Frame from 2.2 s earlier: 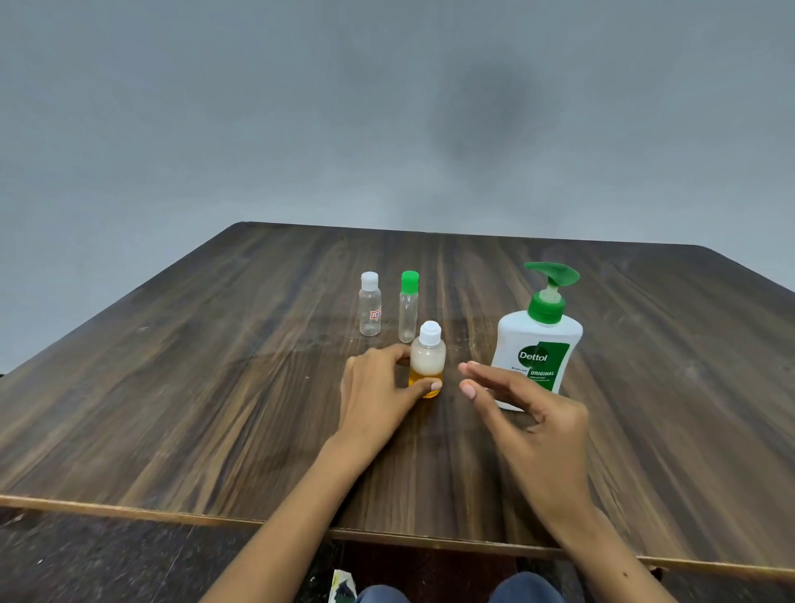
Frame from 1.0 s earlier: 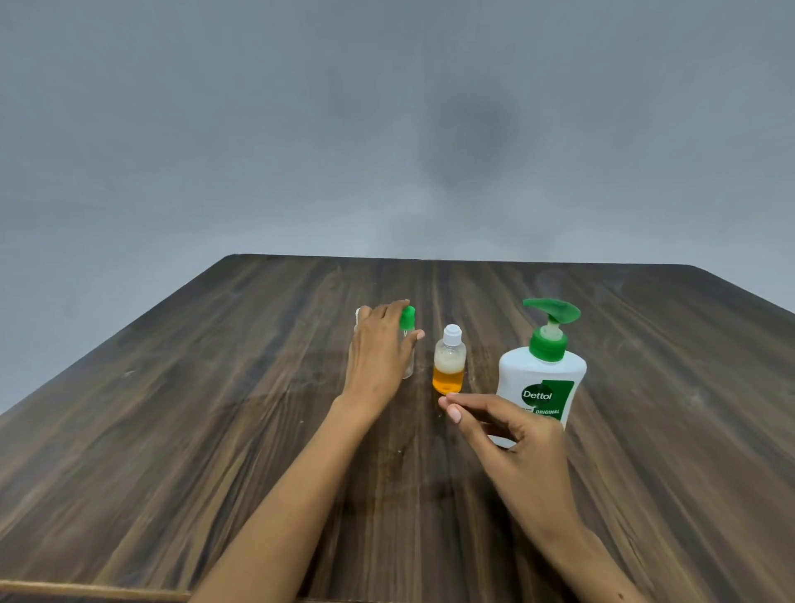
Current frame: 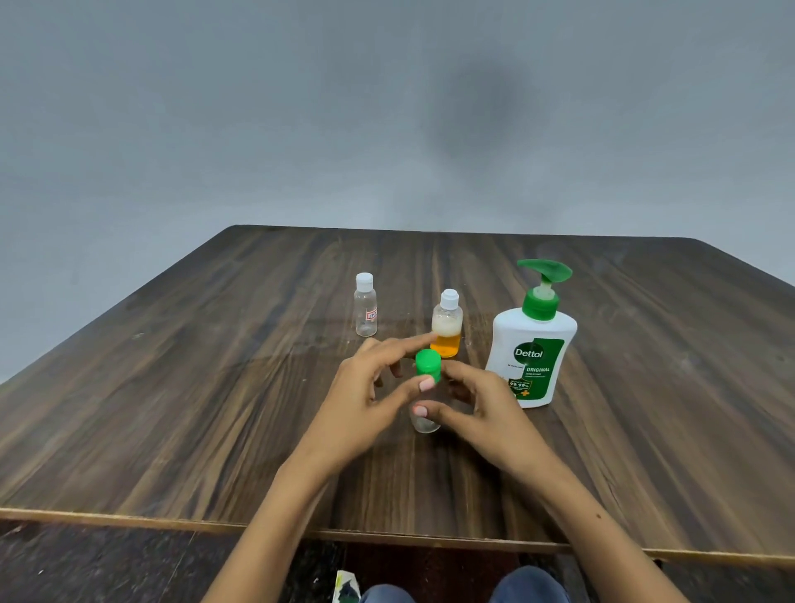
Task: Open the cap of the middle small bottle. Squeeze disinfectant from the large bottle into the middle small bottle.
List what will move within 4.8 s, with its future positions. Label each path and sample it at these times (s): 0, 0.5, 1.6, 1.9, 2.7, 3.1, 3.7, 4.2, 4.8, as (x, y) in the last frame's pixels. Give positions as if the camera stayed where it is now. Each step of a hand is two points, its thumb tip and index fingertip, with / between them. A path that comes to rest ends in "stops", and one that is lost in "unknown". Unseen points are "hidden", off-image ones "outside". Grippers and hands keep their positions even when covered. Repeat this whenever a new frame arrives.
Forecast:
small clear oval bottle: (426, 404) (428, 403) (429, 408) (430, 402) (431, 397) (431, 395) (435, 398) (457, 385) (468, 330)
green bottle cap: (427, 363) (432, 357) (435, 359) (436, 357) (380, 356) (373, 384) (383, 393) hidden hidden
left hand: (433, 378)/(441, 337) (450, 367)/(433, 336) (457, 373)/(453, 322) (446, 370)/(437, 322) (390, 370)/(385, 341) (387, 405)/(385, 364) (446, 389)/(443, 363) (464, 390)/(462, 362) (479, 340)/(468, 307)
right hand: (409, 403)/(414, 379) (415, 403)/(419, 378) (412, 406)/(420, 381) (410, 408)/(420, 380) (411, 407)/(420, 382) (413, 405)/(423, 375) (428, 411)/(434, 363) (546, 354)/(563, 327) (544, 296)/(547, 253)

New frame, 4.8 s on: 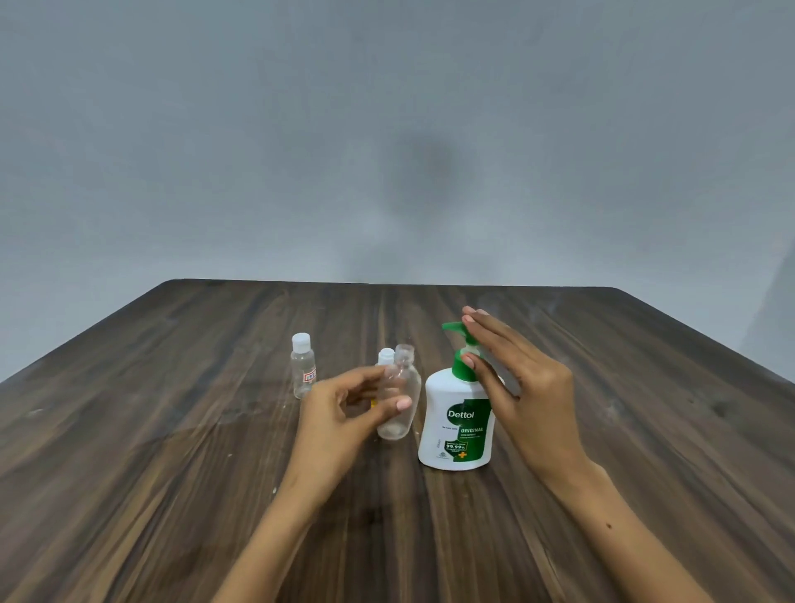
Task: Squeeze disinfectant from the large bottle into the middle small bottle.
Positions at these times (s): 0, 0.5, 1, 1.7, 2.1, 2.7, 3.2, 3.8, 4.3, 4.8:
small clear oval bottle: (399, 394) (415, 360) (412, 365) stops
left hand: (409, 406)/(400, 370) (424, 365)/(423, 331) (418, 369)/(423, 339) (417, 369)/(421, 342) (416, 371)/(422, 344) (414, 371)/(422, 344) (415, 373)/(422, 345) (419, 367)/(421, 344) (420, 367)/(418, 342) (418, 369)/(411, 349)
right hand: (470, 357)/(469, 317) (467, 356)/(463, 311) (472, 355)/(459, 315) (470, 350)/(456, 318) (470, 348)/(455, 317) (472, 349)/(454, 324) (472, 346)/(454, 318) (468, 344)/(448, 327) (472, 341)/(450, 321) (476, 343)/(451, 325)

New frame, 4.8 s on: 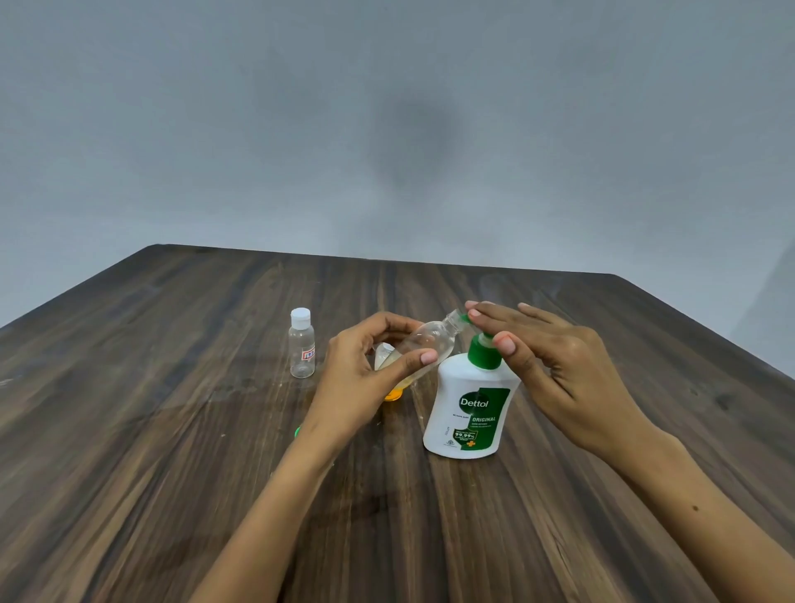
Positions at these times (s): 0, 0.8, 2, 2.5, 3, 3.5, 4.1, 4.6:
right hand: (506, 328)/(472, 306) (514, 318)/(474, 301) (513, 316)/(471, 302) (504, 326)/(472, 297) (505, 320)/(468, 308) (511, 315)/(469, 308) (514, 313)/(471, 303) (507, 330)/(475, 304)

